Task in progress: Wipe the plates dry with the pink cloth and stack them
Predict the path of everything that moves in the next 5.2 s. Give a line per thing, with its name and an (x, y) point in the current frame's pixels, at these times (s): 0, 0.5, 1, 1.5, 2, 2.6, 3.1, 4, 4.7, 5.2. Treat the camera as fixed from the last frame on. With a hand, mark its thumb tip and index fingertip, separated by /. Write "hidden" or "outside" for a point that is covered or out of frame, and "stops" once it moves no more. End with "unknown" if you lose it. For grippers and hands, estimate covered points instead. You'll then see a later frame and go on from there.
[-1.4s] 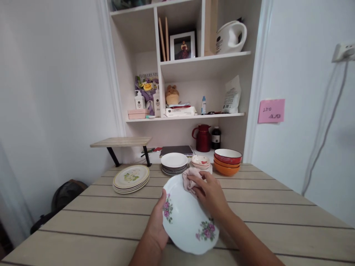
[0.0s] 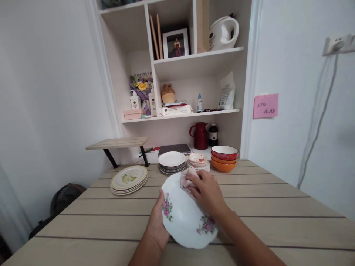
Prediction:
white plate with purple flowers: (189, 210) (181, 201) (186, 210) (181, 206) (184, 195) (180, 201) (179, 201) (178, 209) (180, 195) (183, 189)
pink cloth: (189, 180) (168, 204) (177, 193) (173, 192) (178, 182) (176, 186) (178, 186) (174, 179) (201, 201) (196, 192)
left hand: (168, 191)/(179, 188) (163, 189)/(175, 188) (169, 193)/(181, 190) (165, 191)/(173, 192) (164, 192)/(160, 178) (170, 200)/(175, 186) (180, 197)/(174, 181) (175, 192)/(174, 178) (201, 216)/(200, 192) (188, 202)/(195, 187)
right hand: (191, 188)/(185, 181) (174, 211)/(163, 201) (200, 178)/(204, 166) (194, 192)/(185, 193) (196, 186)/(186, 187) (193, 190)/(184, 188) (194, 185)/(183, 186) (194, 185)/(181, 188) (200, 180)/(187, 184) (202, 177)/(188, 179)

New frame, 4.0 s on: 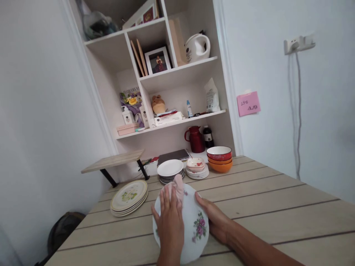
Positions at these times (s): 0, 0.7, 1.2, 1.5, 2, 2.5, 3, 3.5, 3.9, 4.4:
white plate with purple flowers: (181, 222) (182, 207) (184, 200) (186, 204) (182, 222) (183, 211) (187, 203) (186, 204) (185, 207) (184, 220)
pink cloth: (174, 191) (202, 210) (196, 200) (169, 196) (173, 195) (198, 205) (177, 200) (194, 205) (192, 200) (183, 187)
left hand: (176, 204)/(174, 189) (205, 226)/(201, 200) (191, 213)/(195, 196) (171, 209)/(168, 194) (179, 211)/(172, 195) (203, 221)/(200, 197) (180, 216)/(174, 200) (197, 224)/(193, 202) (195, 215)/(195, 195) (183, 197)/(181, 184)
right hand: (193, 193)/(182, 199) (199, 187)/(187, 193) (200, 184)/(188, 188) (201, 188)/(192, 192) (192, 197)/(184, 201) (197, 189)/(186, 193) (198, 190)/(191, 192) (197, 192)/(189, 194) (195, 191)/(187, 195) (194, 190)/(185, 196)

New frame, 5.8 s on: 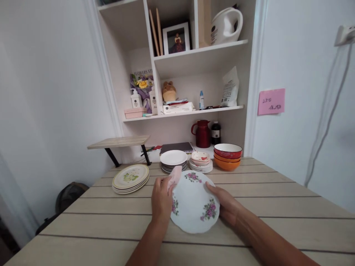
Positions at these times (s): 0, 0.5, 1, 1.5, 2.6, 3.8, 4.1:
pink cloth: (174, 178) (191, 183) (187, 181) (200, 193) (196, 214) (191, 202) (183, 198)
left hand: (170, 187)/(172, 179) (192, 202)/(186, 181) (187, 195)/(186, 177) (191, 194)/(186, 172) (194, 202)/(189, 202) (194, 197)/(191, 199) (184, 188)/(183, 193)

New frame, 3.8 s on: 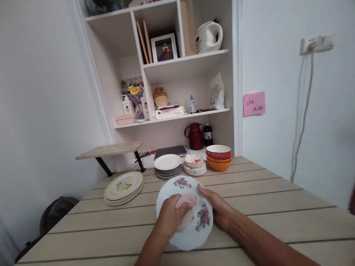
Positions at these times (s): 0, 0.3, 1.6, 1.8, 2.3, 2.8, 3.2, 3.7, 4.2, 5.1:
white plate with purple flowers: (184, 212) (185, 213) (184, 201) (184, 203) (173, 227) (182, 204) (182, 202) (195, 187) (181, 211) (187, 210)
pink cloth: (186, 208) (178, 204) (187, 194) (186, 192) (172, 184) (176, 184) (196, 193) (179, 186) (185, 189) (169, 183)
left hand: (189, 202)/(187, 204) (179, 194)/(179, 199) (188, 209)/(185, 186) (182, 205)/(187, 185) (168, 190)/(175, 179) (170, 195)/(178, 183) (194, 209)/(207, 200) (173, 194)/(183, 186) (183, 199)/(191, 187) (166, 193)/(173, 181)
right hand: (196, 185)/(186, 192) (196, 186)/(186, 192) (199, 182)/(190, 186) (199, 182)/(189, 188) (186, 195)/(175, 202) (197, 184)/(186, 188) (200, 181)/(185, 187) (212, 175)/(199, 177) (196, 186)/(185, 189) (196, 187)/(186, 190)

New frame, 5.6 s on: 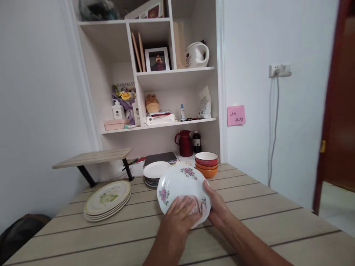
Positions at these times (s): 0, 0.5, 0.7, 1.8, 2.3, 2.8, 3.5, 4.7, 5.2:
white plate with purple flowers: (184, 196) (182, 206) (178, 215) (186, 192) (176, 216) (184, 201) (177, 217) (174, 222) (179, 209)
pink cloth: (194, 209) (162, 196) (159, 194) (193, 206) (164, 192) (185, 201) (185, 200) (174, 195) (198, 208)
left hand: (191, 223)/(203, 215) (155, 206)/(165, 192) (158, 203)/(164, 189) (192, 226)/(203, 215) (167, 204)/(172, 188) (187, 220)/(195, 204) (190, 220)/(196, 201) (177, 209)/(181, 191) (198, 233)/(210, 217)
right hand: (202, 181)/(188, 184) (194, 189)/(187, 192) (189, 193)/(180, 196) (205, 179)/(190, 180) (190, 193)/(180, 195) (199, 184)/(187, 187) (191, 190)/(179, 196) (188, 194)/(179, 197) (196, 186)/(182, 194)

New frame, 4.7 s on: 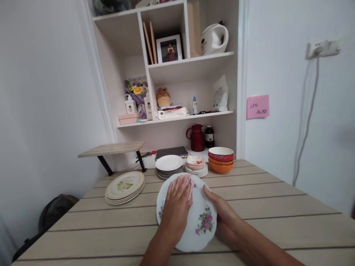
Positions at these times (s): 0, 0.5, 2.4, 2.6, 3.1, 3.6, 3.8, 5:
white plate with purple flowers: (187, 211) (192, 201) (193, 220) (196, 216) (200, 191) (207, 180) (193, 204) (184, 223)
pink cloth: (187, 187) (212, 201) (162, 184) (161, 187) (191, 226) (190, 215) (169, 193) (198, 199)
left hand: (190, 200)/(194, 183) (212, 225)/(226, 211) (159, 183)/(166, 179) (168, 188)/(168, 181) (190, 196)/(189, 190) (188, 200)/(188, 194) (172, 187)/(170, 180) (201, 208)/(206, 190)
right hand: (201, 186)/(191, 189) (209, 179)/(195, 186) (201, 190)/(190, 194) (203, 188)/(195, 188) (212, 180)/(210, 176) (221, 176)/(219, 173) (207, 183)/(200, 184) (199, 188)/(189, 188)

